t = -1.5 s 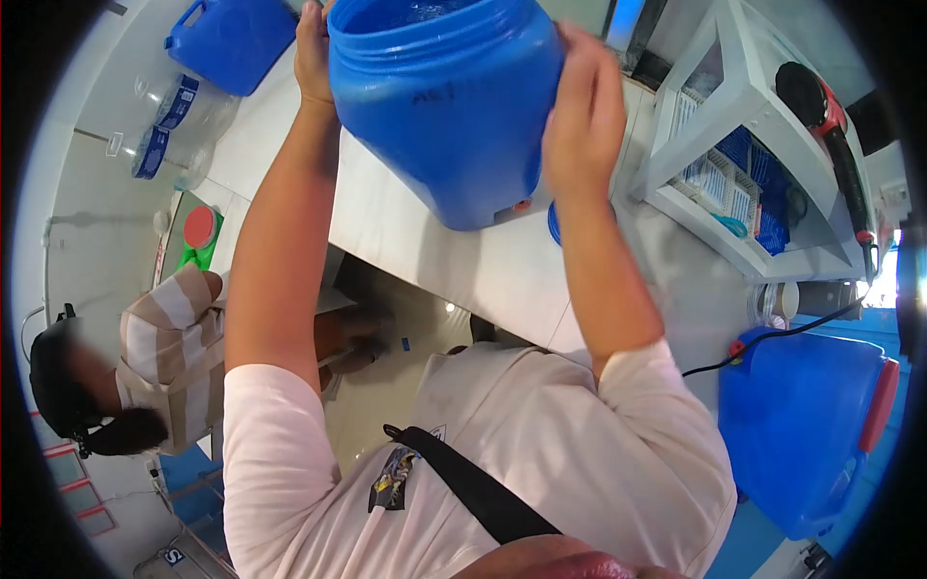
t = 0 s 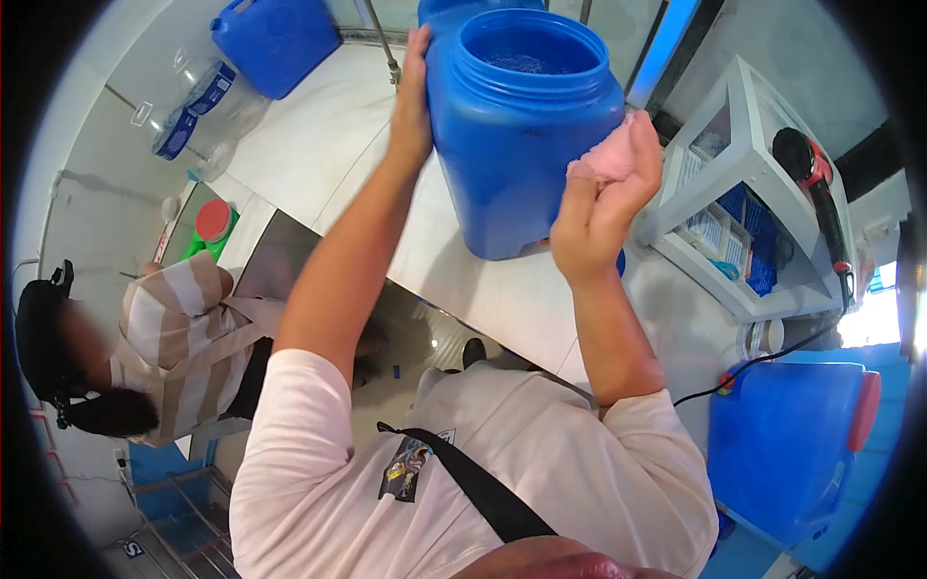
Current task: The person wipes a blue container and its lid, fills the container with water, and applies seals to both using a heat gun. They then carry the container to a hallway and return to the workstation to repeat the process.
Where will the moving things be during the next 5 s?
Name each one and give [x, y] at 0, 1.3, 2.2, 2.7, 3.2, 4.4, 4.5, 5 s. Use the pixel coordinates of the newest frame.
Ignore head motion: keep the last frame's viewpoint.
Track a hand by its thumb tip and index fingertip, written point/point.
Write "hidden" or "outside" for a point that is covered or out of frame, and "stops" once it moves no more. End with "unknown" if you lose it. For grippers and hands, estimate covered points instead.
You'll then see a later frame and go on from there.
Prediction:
blue water container with spigot: [514, 130] [508, 102] [523, 140] stops
round blue lid: [620, 263] [620, 263] [620, 263] [620, 263] [684, 304] [533, 59] [534, 59] [546, 42]
pink cloth: [610, 155] [521, 234] hidden hidden [839, 229] stops
printed plastic seal band: hidden hidden hidden hidden hidden [726, 267] [733, 266] [745, 274]
left hand: [449, 73]/[446, 32] outside [445, 102]/[454, 89] [604, 336]/[620, 288] [650, 326]/[667, 240] [615, 89]/[572, 13] [627, 85]/[571, 10] [753, 267]/[787, 213]
right hand: [581, 165]/[614, 127] [517, 222]/[528, 214] [847, 228]/[847, 223] [731, 288]/[727, 265] [688, 213]/[691, 199] [744, 256]/[745, 257] [746, 256]/[752, 258] [764, 258]/[756, 251]

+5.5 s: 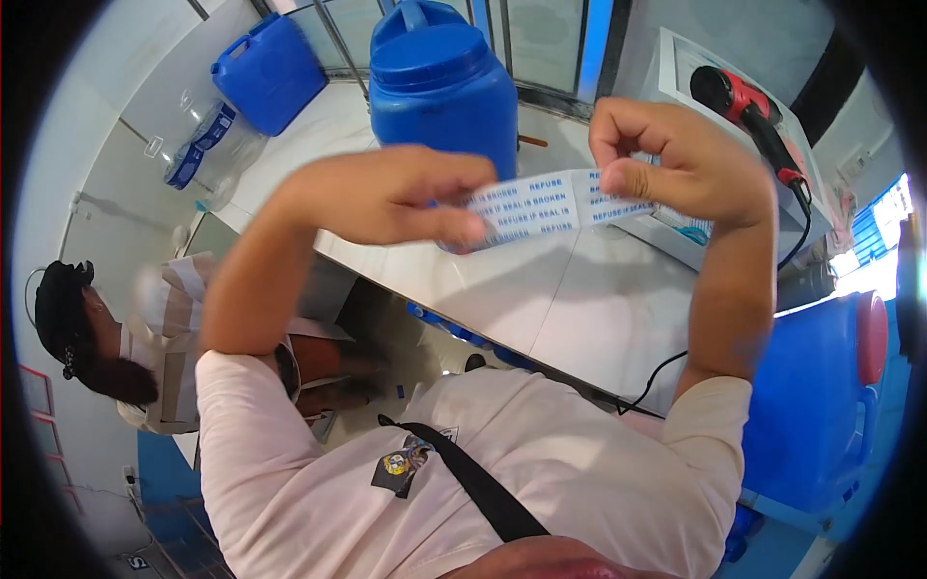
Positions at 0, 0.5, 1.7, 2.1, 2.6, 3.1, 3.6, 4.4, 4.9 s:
printed plastic seal band: [558, 204] [422, 30] [430, 72] [431, 74] [449, 73] [446, 75] [441, 74] [449, 71] [424, 72]
red and black heat gun: [739, 101] [739, 101] [729, 94] [797, 69] [731, 189] [659, 234] [637, 237] [655, 210] [678, 191]
left hand: [476, 233]/[478, 206] [382, 37]/[384, 32] [452, 77]/outside [446, 86]/[487, 4] [447, 83]/[486, 2] [427, 89]/[479, 6] [420, 87]/[489, 8] [432, 85]/[470, 7] [432, 83]/[483, 25]
right hand: [603, 165]/[609, 157] [461, 12]/[467, 24] [743, 122]/[752, 116] [776, 94]/[774, 96] [711, 247]/[706, 212] [649, 262]/[653, 244] [628, 277]/[626, 258] [646, 278]/[632, 235] [660, 260]/[647, 228]

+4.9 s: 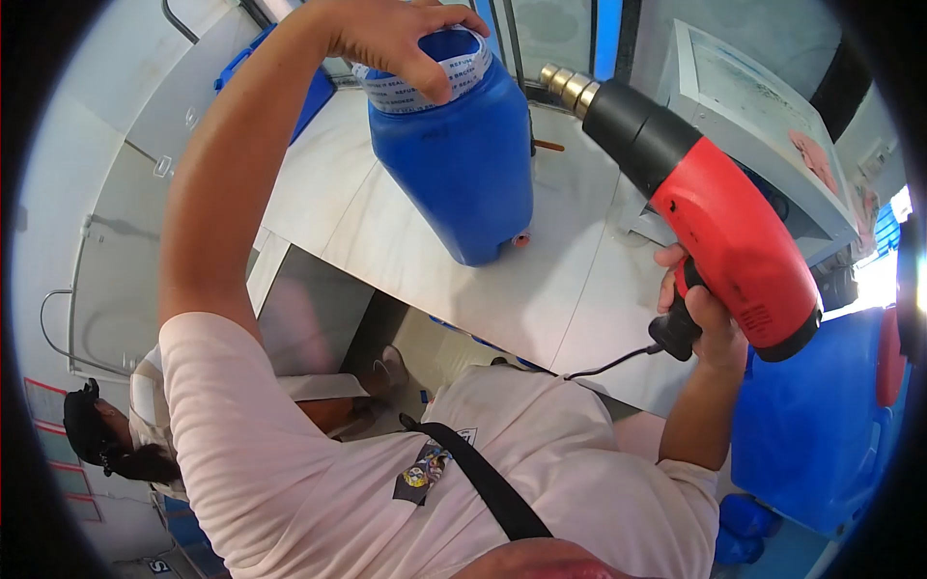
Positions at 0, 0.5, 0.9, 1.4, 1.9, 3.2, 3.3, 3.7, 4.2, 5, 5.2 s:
printed plastic seal band: [423, 88] [421, 92] [427, 87] [447, 83] [434, 88] [429, 88] [431, 86] [426, 85] [430, 88] [425, 94] [425, 94]
red and black heat gun: [707, 217] [705, 211] [707, 203] [690, 198] [722, 206] [722, 190] [702, 194] [660, 159] [704, 191] [684, 223] [686, 162]
left hand: [431, 102]/[484, 31] [446, 103]/[490, 34] [457, 90]/[450, 6] [417, 115]/[452, 6] [414, 131]/[418, 15] [331, 30]/[364, 28] [331, 23]/[366, 27] [345, 4]/[388, 18] [332, 11]/[374, 22] [293, 37]/[350, 39] [309, 30]/[359, 35]
right hand: [685, 293]/[672, 256] [692, 288]/[675, 250] [694, 285]/[677, 249] [687, 284]/[663, 246] [719, 290]/[695, 227] [728, 276]/[703, 213] [716, 284]/[691, 216] [681, 248]/[657, 206] [687, 313]/[676, 246] [695, 360]/[679, 280] [694, 292]/[676, 204]

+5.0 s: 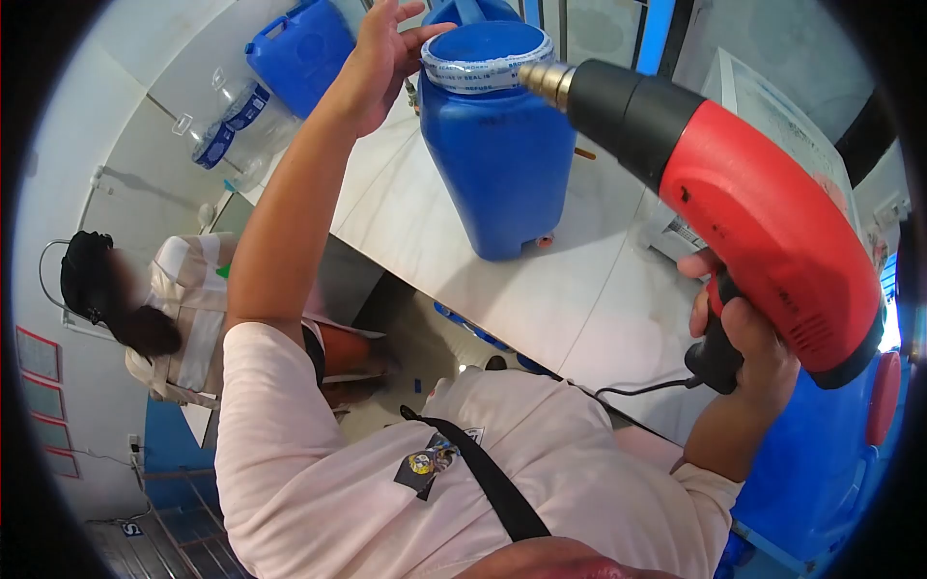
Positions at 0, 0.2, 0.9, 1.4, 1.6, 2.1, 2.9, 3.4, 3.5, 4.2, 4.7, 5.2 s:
red and black heat gun: [739, 206] [739, 160] [809, 72] [832, 82] [778, 60] [825, 206] [725, 253] [662, 254] [715, 225] [787, 229] [791, 234] [840, 164]
left hand: outside/[420, 9] outside/[428, 8] outside outside/[533, 20] outside/[537, 14] [562, 64]/[561, 36] [567, 51]/[542, 26] outside outside [548, 70]/[544, 23] [560, 42]/[534, 25] [541, 66]/[560, 24]
right hand: [747, 320]/[730, 256] [744, 265]/[725, 196] [856, 121]/[809, 84] [822, 95]/[766, 43] [832, 116]/[784, 80] [836, 302]/[825, 242] [707, 319]/[714, 283] [660, 322]/[656, 298] [690, 306]/[686, 271] [778, 284]/[778, 241] [781, 306]/[772, 253] [826, 196]/[807, 185]

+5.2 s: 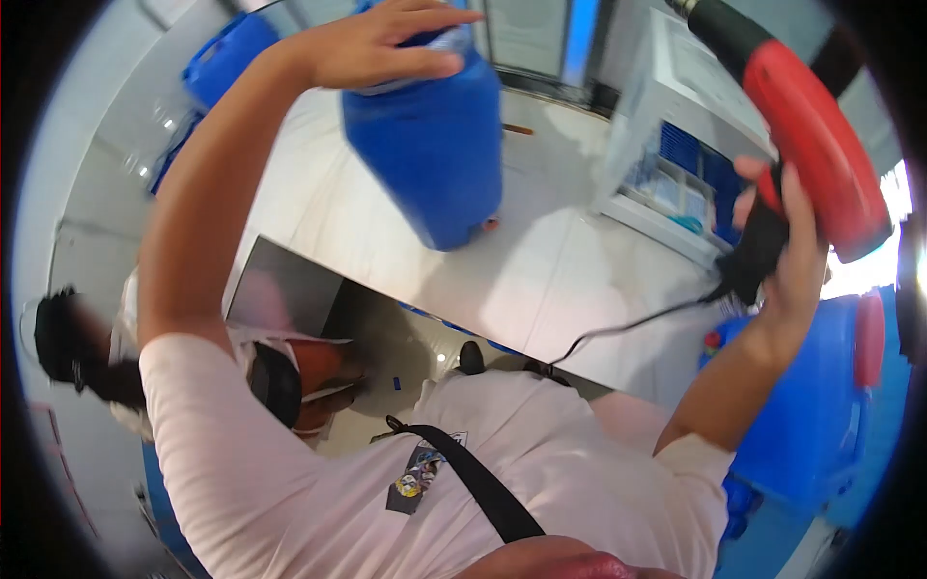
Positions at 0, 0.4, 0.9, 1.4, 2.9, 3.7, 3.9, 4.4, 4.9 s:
red and black heat gun: [797, 130] [735, 78] [729, 87] stops
left hand: [445, 66]/[469, 15] [453, 77]/[470, 19] [472, 66]/[464, 14] [445, 89]/[433, 18] [471, 70]/[424, 17] [437, 82]/[437, 8] [446, 72]/[418, 21] [409, 60]/[420, 3] [415, 29]/[410, 15]
right hand: [781, 168]/[759, 154] [745, 112]/[757, 103] [528, 6]/[526, 4] [452, 26]/[451, 13] [452, 19]/[431, 15] [458, 3]/[447, 9] [446, 9]/[417, 14] [455, 36]/[448, 19] [500, 193]/[497, 199]

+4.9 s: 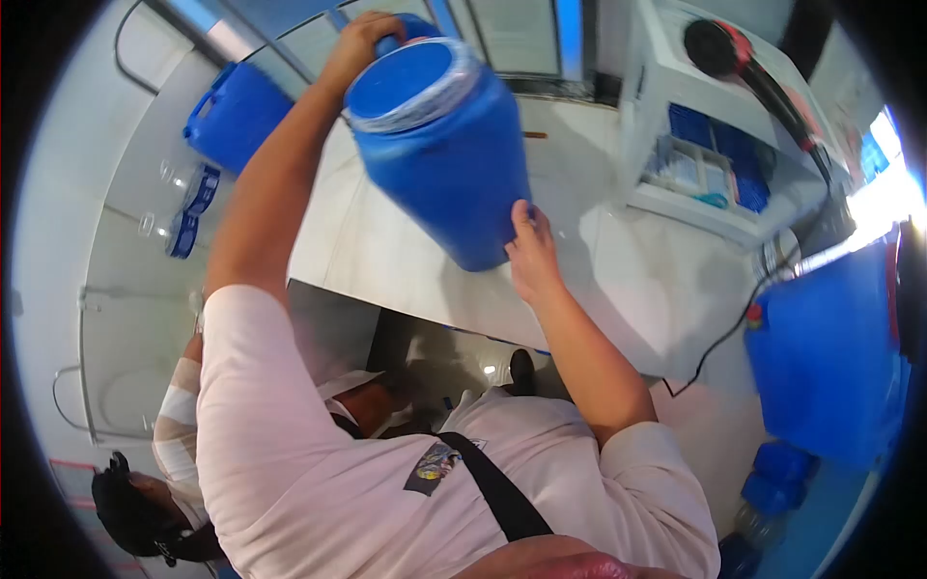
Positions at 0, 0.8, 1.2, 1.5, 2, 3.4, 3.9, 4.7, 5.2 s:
blue water container with spigot: [442, 152] [627, 477] [582, 460] [607, 460] [741, 461] [788, 419] [831, 350] [834, 242] [843, 215]
round blue lid: [403, 80] [545, 479] [576, 466] [614, 462] [746, 449] [797, 417] [833, 343] [831, 243] [849, 226]
printed plastic seal band: [423, 106] [595, 486] [561, 482] [605, 469] [739, 453] [791, 420] [829, 352] [831, 248] [845, 224]
left hand: [410, 52]/[401, 39] [533, 499]/[549, 488] [550, 476]/[552, 455] [600, 470]/[599, 452] [729, 460]/[727, 450] [815, 287]/[809, 280] [812, 216]/[807, 212] [798, 114]/[794, 112] [832, 135]/[830, 134]
right hand: [528, 204]/[525, 208] [659, 420]/[645, 395] [648, 476]/[649, 467] outside outside [788, 420]/[785, 423] [832, 355]/[830, 362] [833, 242]/[832, 251] [844, 217]/[843, 222]

